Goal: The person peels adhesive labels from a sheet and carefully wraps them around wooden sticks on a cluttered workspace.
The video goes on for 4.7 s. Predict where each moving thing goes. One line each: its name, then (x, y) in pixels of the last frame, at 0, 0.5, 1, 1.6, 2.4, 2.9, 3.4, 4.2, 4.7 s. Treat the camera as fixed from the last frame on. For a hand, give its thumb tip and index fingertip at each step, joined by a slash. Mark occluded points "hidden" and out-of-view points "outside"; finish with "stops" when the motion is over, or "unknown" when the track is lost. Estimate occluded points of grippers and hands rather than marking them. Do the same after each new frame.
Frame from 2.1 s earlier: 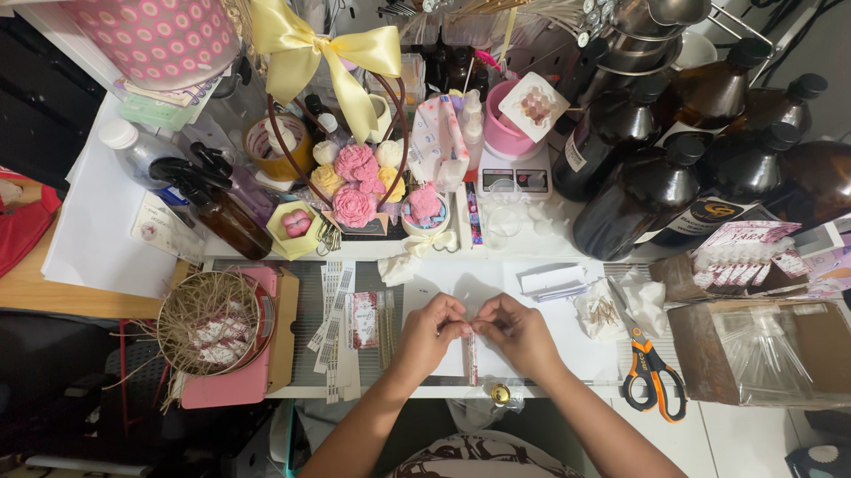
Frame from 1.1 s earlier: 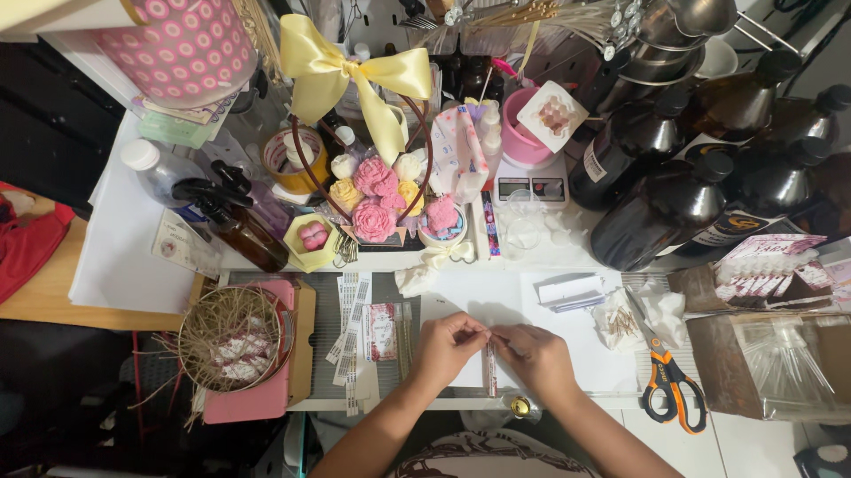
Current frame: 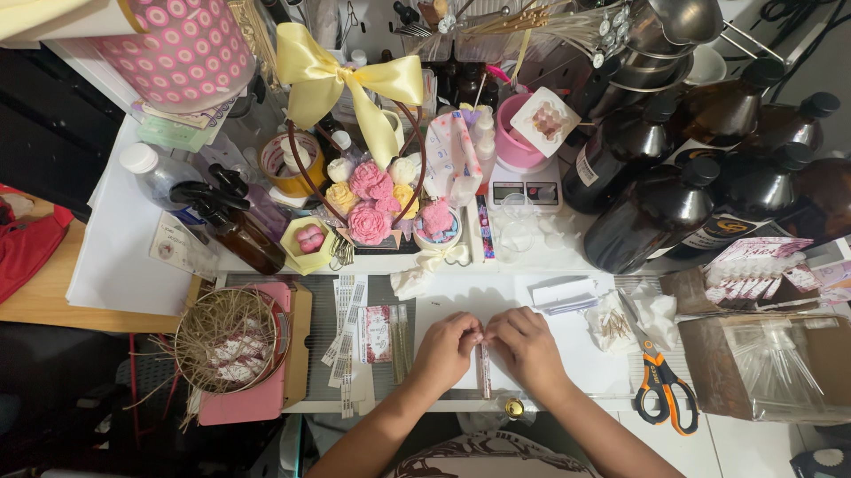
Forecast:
right hand: (488, 343)/(491, 333) (489, 343)/(493, 333) (508, 346)/(510, 341) (519, 329)/(523, 332) (512, 342)/(505, 331) (488, 330)/(490, 324) (508, 329)/(515, 315) (654, 400)/(685, 393) (674, 409)/(690, 403)

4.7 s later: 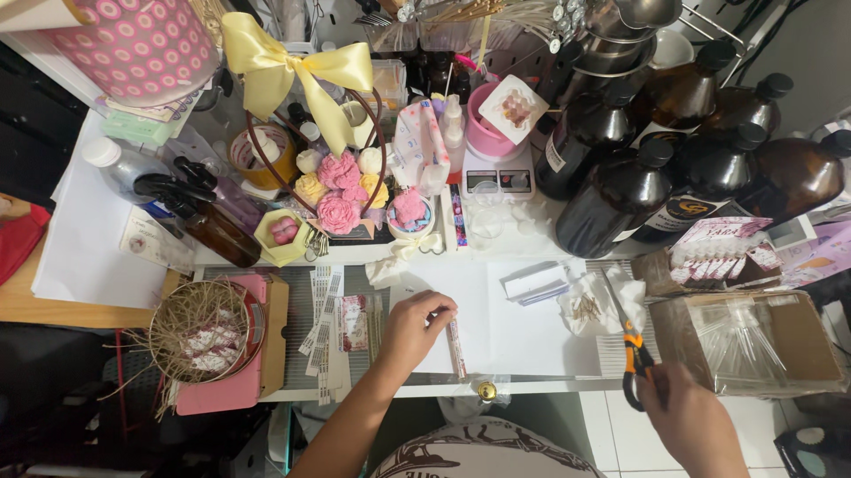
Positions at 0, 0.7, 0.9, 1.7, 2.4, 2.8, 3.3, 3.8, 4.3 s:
slim vial with pink printed tag: (455, 348) (460, 352) (460, 351) (461, 350) (466, 365) (466, 365) (455, 340) (489, 332) (499, 322)
orange and black scissors: (633, 341) (525, 345) (515, 338) (512, 334) (638, 356) (637, 341) (627, 334) (640, 340) (640, 340)
left hand: (454, 312)/(454, 306) (461, 314)/(459, 308) (460, 314)/(460, 309) (463, 314)/(462, 308) (546, 283)/(549, 274) (527, 282)/(531, 267) (471, 345)/(448, 348) (482, 342)/(493, 329) (499, 343)/(502, 331)
right hand: (643, 381)/(659, 375) (550, 376)/(552, 343) (543, 371)/(544, 338) (542, 363)/(541, 333) (640, 391)/(661, 394) (632, 370)/(658, 379) (615, 355)/(641, 356) (513, 355)/(510, 343) (508, 350)/(506, 340)

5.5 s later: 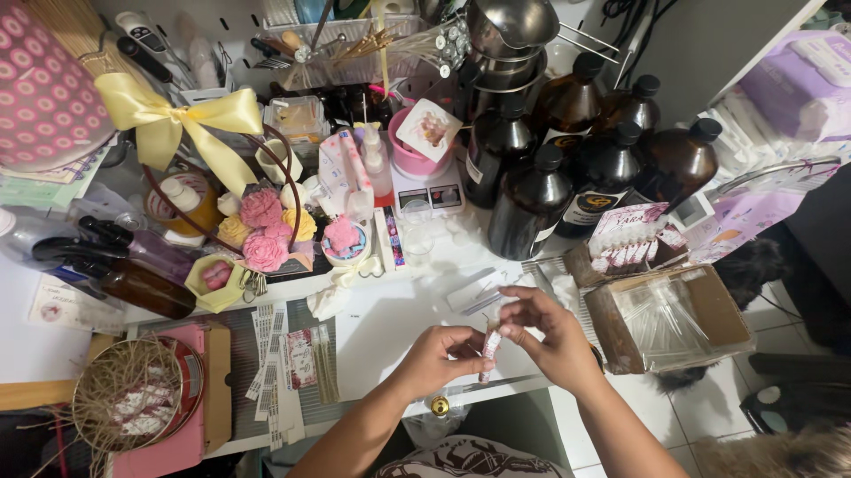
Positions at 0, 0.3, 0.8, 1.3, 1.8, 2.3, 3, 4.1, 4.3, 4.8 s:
slim vial with pink printed tag: (489, 348) (496, 342) (497, 341) (581, 293) (635, 245) (619, 249) hidden hidden hidden hidden
left hand: (489, 366)/(492, 354) (495, 362)/(494, 349) (498, 360)/(499, 344) (533, 340)/(536, 308) (512, 343)/(516, 328) (493, 342)/(498, 329) (466, 340)/(470, 326) (314, 330)/(305, 308) (323, 322)/(315, 301) (311, 318)/(301, 317)
right hand: (504, 329)/(503, 297) (507, 328)/(509, 305) (506, 331)/(511, 301) (596, 287)/(602, 270) (640, 237)/(651, 216) (624, 249)/(633, 235) (624, 247)/(631, 236) (333, 391)/(329, 371) (334, 392)/(330, 371) (357, 378)/(347, 361)

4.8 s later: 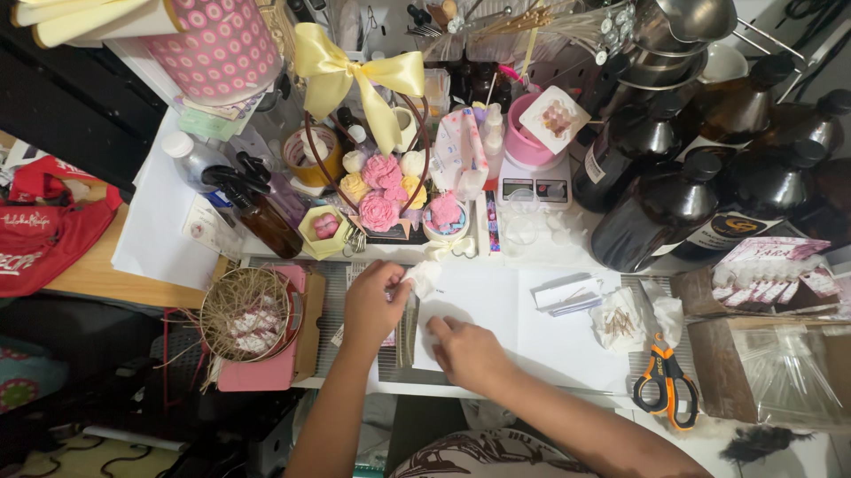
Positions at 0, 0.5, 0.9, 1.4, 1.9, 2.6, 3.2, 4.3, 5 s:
crumpled white tissue: (422, 279) (397, 279) (406, 279) (419, 269) (426, 266) (458, 269) (454, 297) (443, 314) (450, 320)
slim unlabelled yellowish vial: hidden hidden (423, 340) (449, 304) (448, 295) (459, 276) (422, 276) (391, 270) (410, 271)
left hand: (408, 283)/(400, 279) (391, 285)/(385, 291) (399, 287)/(386, 304) (411, 277)/(399, 291) (422, 277)/(410, 287) (442, 274)/(467, 263) (451, 294)/(471, 300) (448, 319)/(447, 313) (453, 321)/(453, 310)
right hand: (437, 350)/(431, 332) (418, 353)/(413, 336) (432, 342)/(438, 327) (463, 328)/(459, 307) (458, 330)/(457, 313) (482, 303)/(479, 298) (469, 321)/(465, 334) (444, 297)/(439, 291) (451, 298)/(453, 294)

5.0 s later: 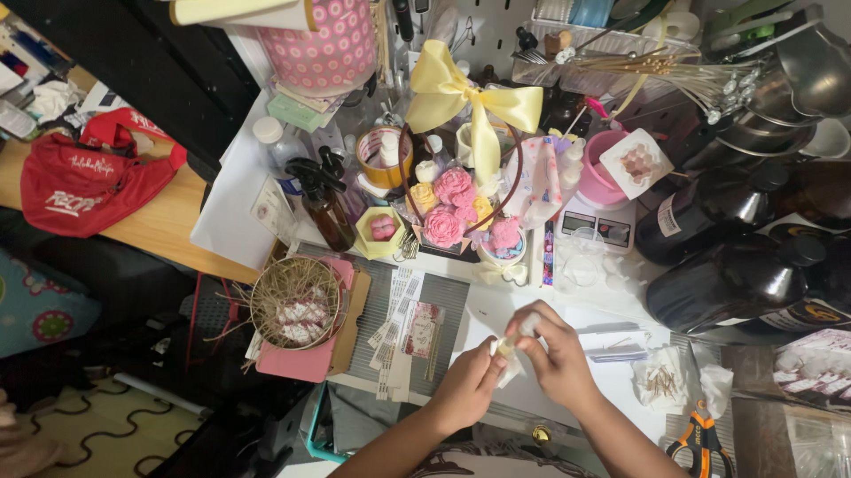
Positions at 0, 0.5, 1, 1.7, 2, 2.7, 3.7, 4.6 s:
crumpled white tissue: (504, 361) (460, 313) (460, 321) stops
slim unlabelled yellowish vial: (519, 335) (552, 356) (528, 381) (426, 397) (426, 397) (426, 397) hidden (496, 356)
small paper tag with twine: hidden hidden hidden hidden (296, 332) (444, 352) (516, 349) hidden
left hand: (501, 358)/(501, 346) (464, 329)/(455, 308) (323, 324)/(315, 304) (290, 334)/(285, 329) (283, 330)/(275, 330) (432, 337)/(432, 323) (513, 351)/(509, 343) (477, 342)/(486, 335)
right hand: (511, 339)/(512, 334) (550, 339)/(554, 319) (537, 353)/(543, 327) (375, 352)/(370, 342) (335, 330)/(328, 318) (453, 355)/(451, 339) (597, 343)/(599, 337) (497, 325)/(501, 314)

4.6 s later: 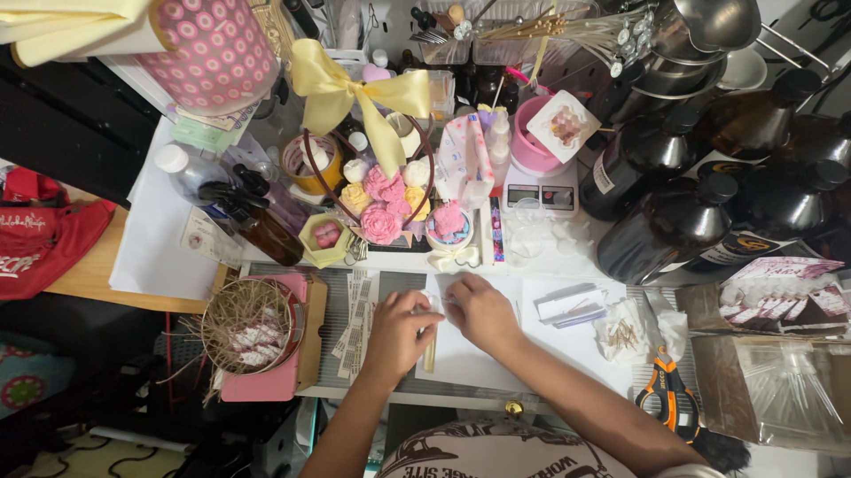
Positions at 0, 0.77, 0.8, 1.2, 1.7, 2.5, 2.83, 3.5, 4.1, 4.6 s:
tiny printed sticker label: hidden (459, 303) (462, 301) (493, 321) (513, 323) (515, 320) (513, 319) (510, 319) (515, 324) (511, 332)
left hand: (433, 327)/(440, 319) (441, 324)/(437, 303) (442, 321)/(438, 298) (494, 330)/(493, 320) (511, 333)/(511, 321) (506, 334)/(515, 314) (503, 336)/(513, 314) (503, 338)/(511, 315) (508, 334)/(516, 319) (504, 335)/(505, 330)
right hand: (451, 307)/(453, 296) (469, 307)/(470, 295) (473, 306)/(473, 295) (492, 326)/(489, 330) (520, 324)/(523, 317) (519, 330)/(514, 321) (517, 330)/(513, 320) (513, 328)/(510, 320) (517, 328)/(512, 323) (568, 311)/(564, 300)

